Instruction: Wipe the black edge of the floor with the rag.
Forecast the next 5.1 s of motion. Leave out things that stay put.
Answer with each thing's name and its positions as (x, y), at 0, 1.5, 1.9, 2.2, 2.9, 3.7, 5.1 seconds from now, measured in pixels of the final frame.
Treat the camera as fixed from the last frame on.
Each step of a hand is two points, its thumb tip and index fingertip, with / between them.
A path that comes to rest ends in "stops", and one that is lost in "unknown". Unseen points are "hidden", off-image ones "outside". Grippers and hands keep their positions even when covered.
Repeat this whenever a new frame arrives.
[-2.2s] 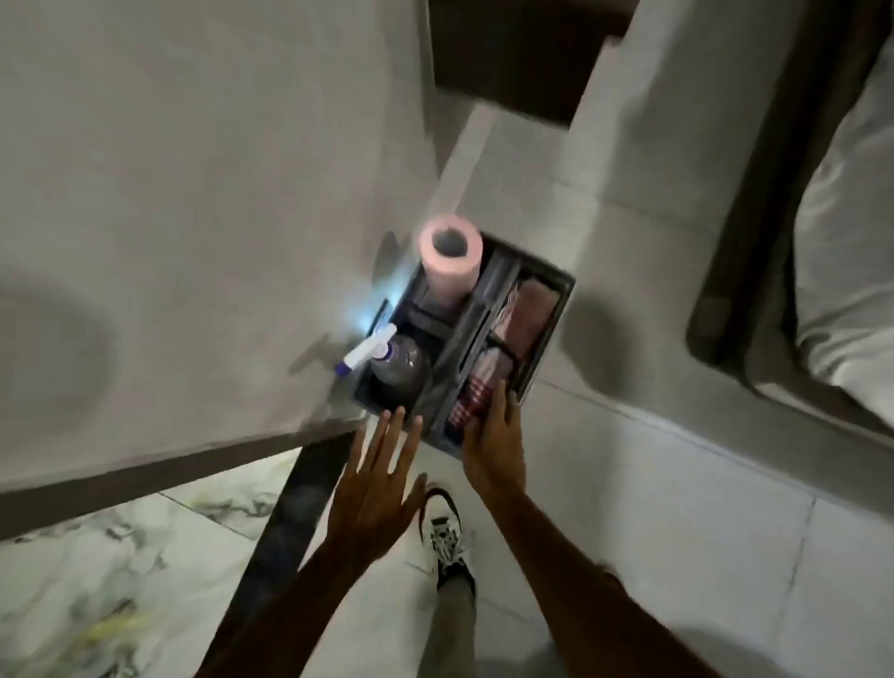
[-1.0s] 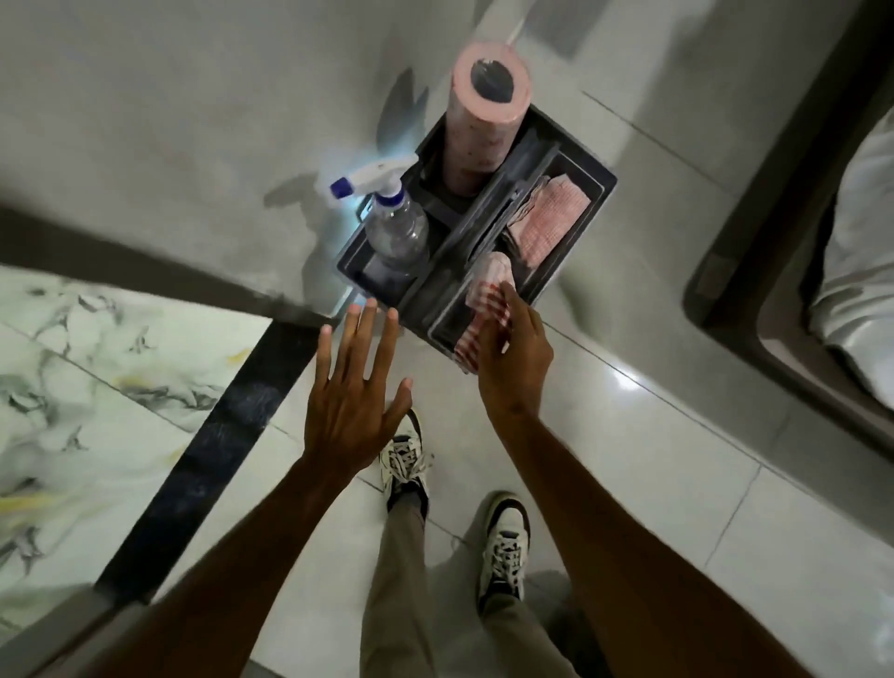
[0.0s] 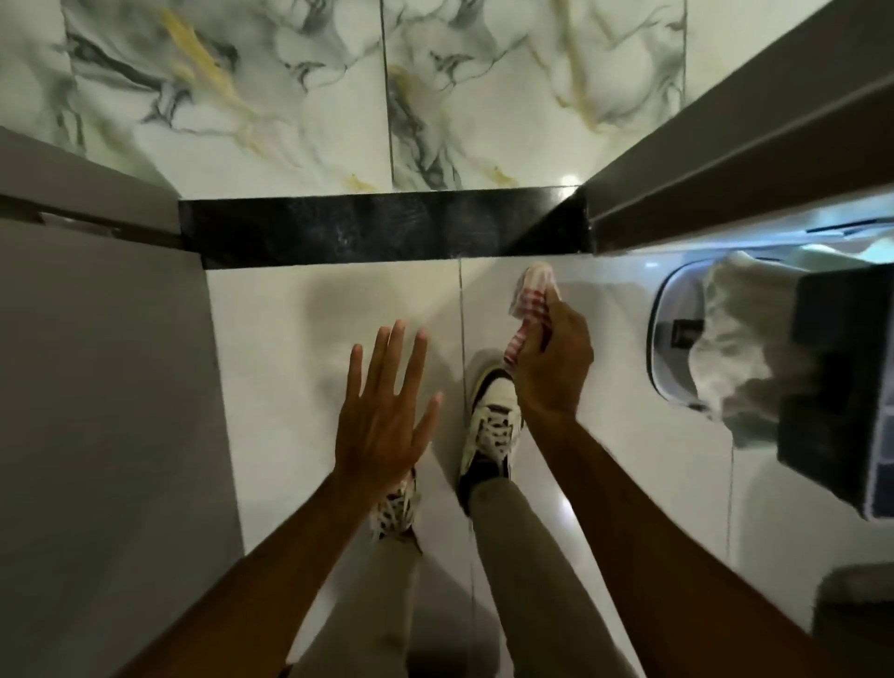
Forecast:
red and white checkered rag: (529, 308) (474, 240) (474, 211) (560, 212) (454, 206) (469, 232) (327, 237)
left hand: (438, 393)/(416, 335) (432, 315)/(429, 279) (429, 313)/(428, 280) (430, 313)/(429, 278) (422, 313)/(414, 279) (394, 317)/(384, 285) (353, 322)/(330, 296)
right hand: (539, 314)/(550, 294) (471, 268)/(473, 238) (468, 235)/(472, 202) (540, 226)/(564, 201) (442, 224)/(454, 192) (457, 254)/(471, 227) (335, 267)/(322, 235)

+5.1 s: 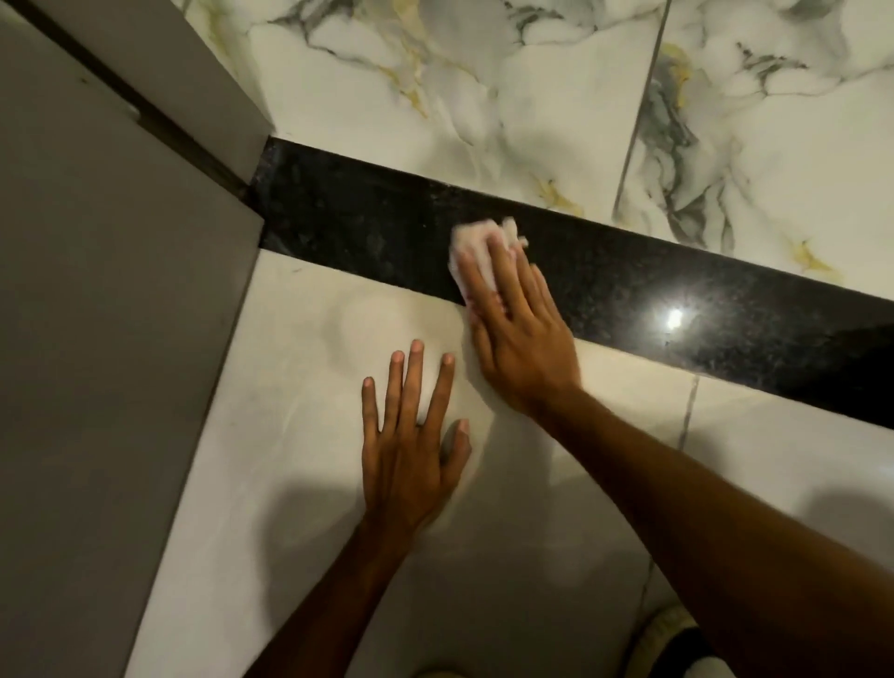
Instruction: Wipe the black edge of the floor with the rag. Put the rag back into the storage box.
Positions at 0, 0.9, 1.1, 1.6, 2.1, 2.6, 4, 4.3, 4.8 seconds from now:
red and white checkered rag: (485, 254) (484, 190) (363, 241) (300, 230) (282, 208) (289, 220) (814, 337) (893, 321) hidden
left hand: (462, 416)/(439, 356) (414, 393)/(376, 341) (410, 391)/(367, 344) (409, 394)/(366, 354) (408, 390)/(357, 351) (401, 390)/(342, 357) (678, 479)/(698, 404) (682, 480)/(693, 404) unknown
right hand: (476, 310)/(476, 248) (452, 227)/(480, 171) (374, 294)/(355, 237) (316, 287)/(295, 224) (300, 264)/(274, 200) (316, 277)/(282, 214) (775, 387)/(807, 334) (813, 357)/(892, 308) unknown

